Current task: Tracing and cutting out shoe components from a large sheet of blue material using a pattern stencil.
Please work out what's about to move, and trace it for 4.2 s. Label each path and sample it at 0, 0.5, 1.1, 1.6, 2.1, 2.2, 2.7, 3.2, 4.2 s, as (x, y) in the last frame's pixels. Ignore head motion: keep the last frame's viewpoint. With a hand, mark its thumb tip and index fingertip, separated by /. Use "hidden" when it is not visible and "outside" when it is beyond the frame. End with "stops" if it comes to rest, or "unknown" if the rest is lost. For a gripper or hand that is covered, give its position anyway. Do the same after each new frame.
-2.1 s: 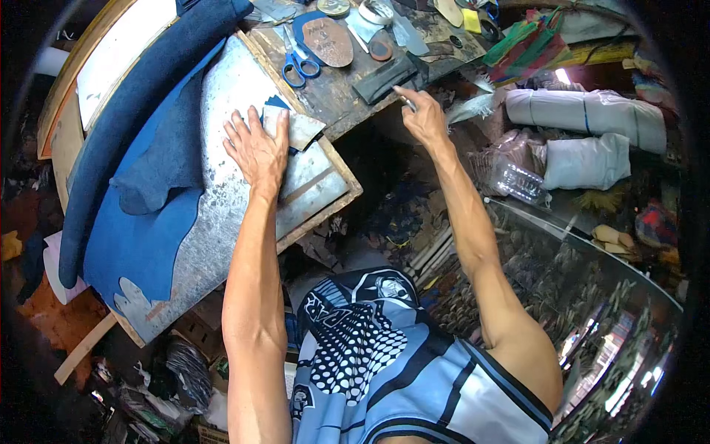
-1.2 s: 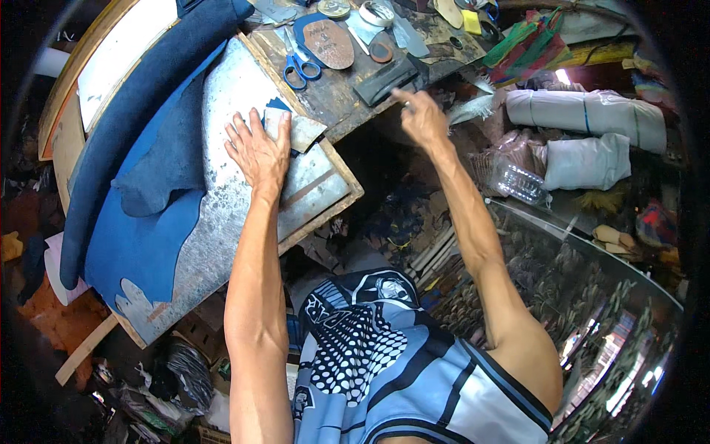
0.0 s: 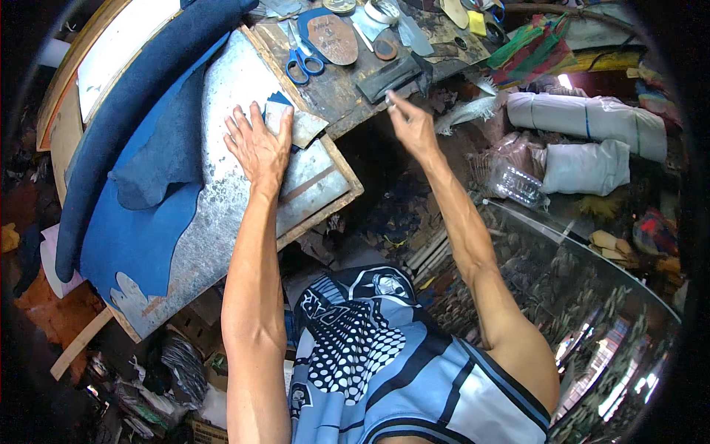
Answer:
small metal cutting knife: (390, 104) (406, 95) (394, 101) (401, 97) (387, 111) (402, 97) (397, 100) (386, 110) (403, 96)

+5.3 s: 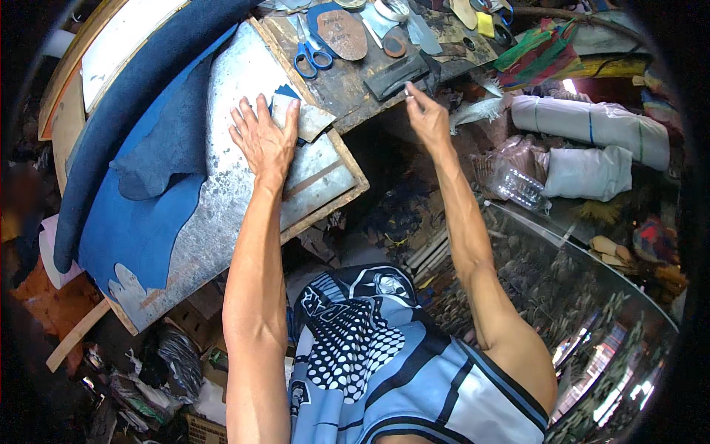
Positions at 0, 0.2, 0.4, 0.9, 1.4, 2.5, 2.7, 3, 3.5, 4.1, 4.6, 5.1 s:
small metal cutting knife: (408, 95) (409, 92) (419, 94) (410, 98) (414, 99) (394, 106) (407, 95) (409, 93) (427, 85) (434, 114) (435, 128) (394, 195)
right hand: (405, 101)/(404, 88) (408, 100)/(408, 84) (421, 99)/(420, 75) (412, 108)/(398, 94) (416, 104)/(404, 91) (396, 113)/(395, 97) (404, 106)/(404, 91) (409, 98)/(410, 82) (428, 92)/(430, 77) (434, 113)/(428, 99) (435, 112)/(436, 110) (385, 193)/(387, 199)

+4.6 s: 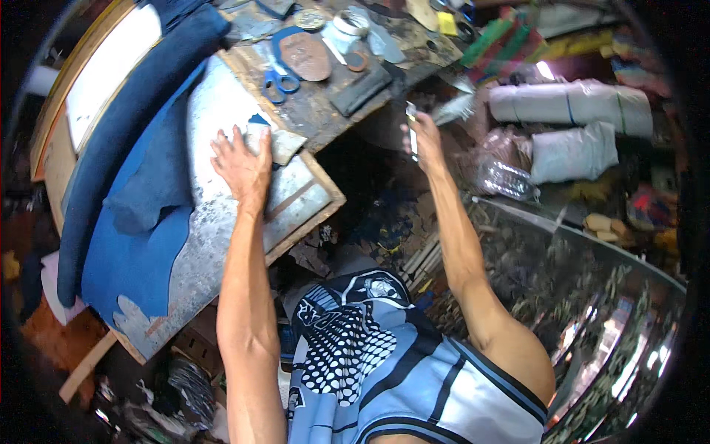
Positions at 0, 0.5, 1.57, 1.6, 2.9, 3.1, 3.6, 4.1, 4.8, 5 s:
small metal cutting knife: (413, 133) (378, 203) (405, 219) (399, 224) (337, 53) (350, 52) (349, 54) (263, 124) (160, 261) (162, 268)
brown cardboard pattern stencil: (304, 57) (304, 57) (304, 57) (304, 57) (304, 57) (320, 59) (318, 55) (303, 22) (138, 293) (146, 303)
left hand: (267, 133)/(234, 126) (281, 136)/(244, 125) (186, 230)/(164, 220) (170, 242)/(152, 234) (220, 307)/(197, 282) (221, 309)/(196, 283) (222, 306)/(197, 280) (175, 296)/(155, 275) (215, 327)/(195, 304) (177, 315)/(149, 312)
right hand: (411, 118)/(412, 115) (369, 203)/(372, 208) (397, 191)/(398, 199) (387, 192)/(390, 201) (316, 69)/(337, 53) (323, 68)/(357, 49) (317, 70)/(355, 49) (344, 32)/(351, 36) (152, 269)/(145, 252) (158, 280)/(152, 265)

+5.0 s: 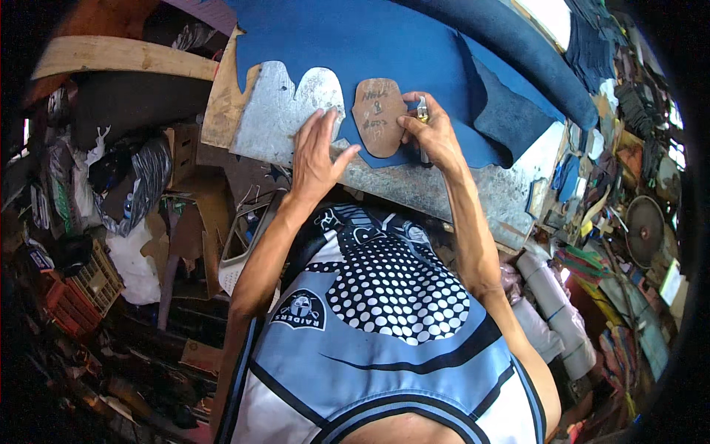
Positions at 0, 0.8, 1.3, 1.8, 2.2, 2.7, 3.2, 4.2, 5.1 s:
small metal cutting knife: (423, 122) (405, 117) (406, 113) (389, 128) (374, 141) (378, 122) (381, 129) (391, 163) (389, 166)
brown cardboard pattern stencil: (379, 117) (365, 116) (367, 116) (370, 120) (389, 116) (400, 108) (402, 110) (390, 115) (371, 116)
left hand: (356, 151)/(337, 112) (350, 149)/(330, 106) (353, 151)/(338, 109) (356, 150)/(354, 134) (424, 95)/(397, 101) (443, 89)/(408, 95) (417, 109)/(402, 89) (359, 131)/(374, 122) (346, 141)/(357, 126)
right hand: (402, 119)/(404, 100) (387, 120)/(392, 106) (396, 115)/(402, 100) (448, 192)/(448, 167) (383, 155)/(382, 135) (383, 133)/(385, 119) (387, 136)/(387, 123) (395, 170)/(393, 154) (398, 174)/(389, 158)

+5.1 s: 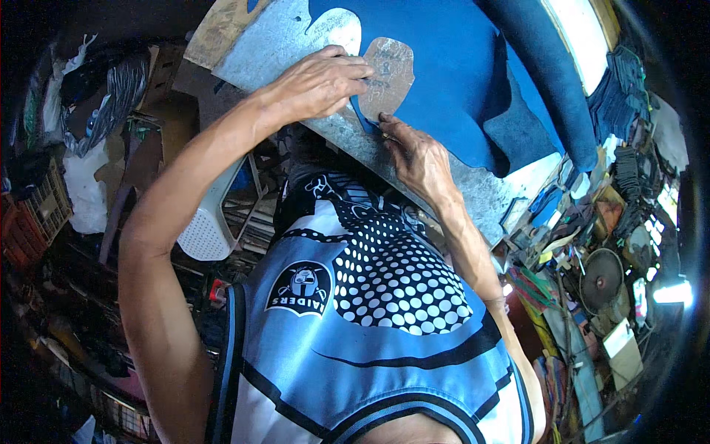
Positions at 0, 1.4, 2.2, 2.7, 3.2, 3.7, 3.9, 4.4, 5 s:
small metal cutting knife: (384, 134) (402, 120) (404, 108) (408, 100) (419, 84) (425, 71) (429, 66) (388, 62) (380, 65)
left hand: (345, 96)/(363, 84) (369, 107)/(374, 98) (381, 111)/(383, 95) (378, 111)/(385, 93) (378, 114)/(384, 98) (377, 118)/(384, 99) (378, 114)/(385, 100) (383, 116)/(391, 94) (385, 116)/(390, 97)
right hand: (391, 145)/(386, 126) (418, 124)/(401, 116) (426, 106)/(407, 104) (423, 98)/(406, 94) (429, 82)/(412, 80) (437, 67)/(419, 68) (438, 66)/(420, 66) (401, 65)/(384, 54) (398, 63)/(378, 54)

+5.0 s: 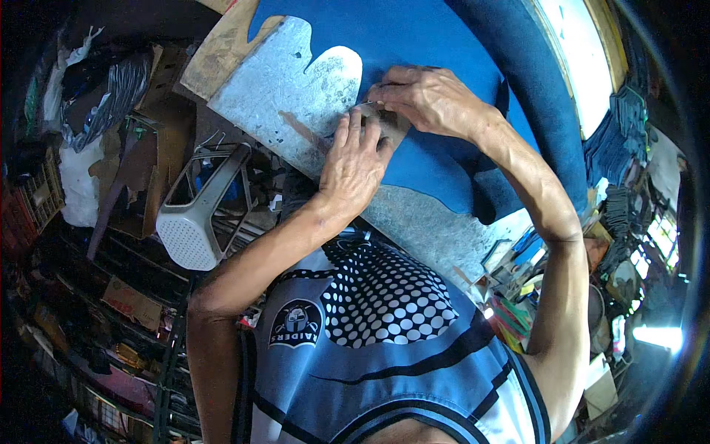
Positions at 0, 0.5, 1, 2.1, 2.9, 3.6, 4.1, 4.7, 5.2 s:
small metal cutting knife: (377, 105) (381, 100) (384, 93) (408, 81) (411, 94) (422, 114) (411, 124) (409, 138) (415, 140)
brown cardboard pattern stencil: (384, 127) (390, 125) (392, 126) (389, 120) (384, 118) (379, 118) (377, 116) (375, 116) (371, 116)
left hand: (376, 156)/(383, 136) (376, 158)/(389, 140) (380, 157)/(393, 137) (379, 159)/(392, 138) (374, 150)/(383, 133) (368, 151)/(380, 133) (367, 147)/(390, 125) (365, 143)/(389, 122) (361, 146)/(383, 120)
right hand: (395, 105)/(376, 93) (409, 100)/(381, 88) (412, 87)/(388, 84) (420, 80)/(404, 72) (424, 99)/(411, 83) (428, 122)/(425, 107) (415, 133)/(416, 117) (412, 149)/(414, 133) (422, 149)/(418, 132)

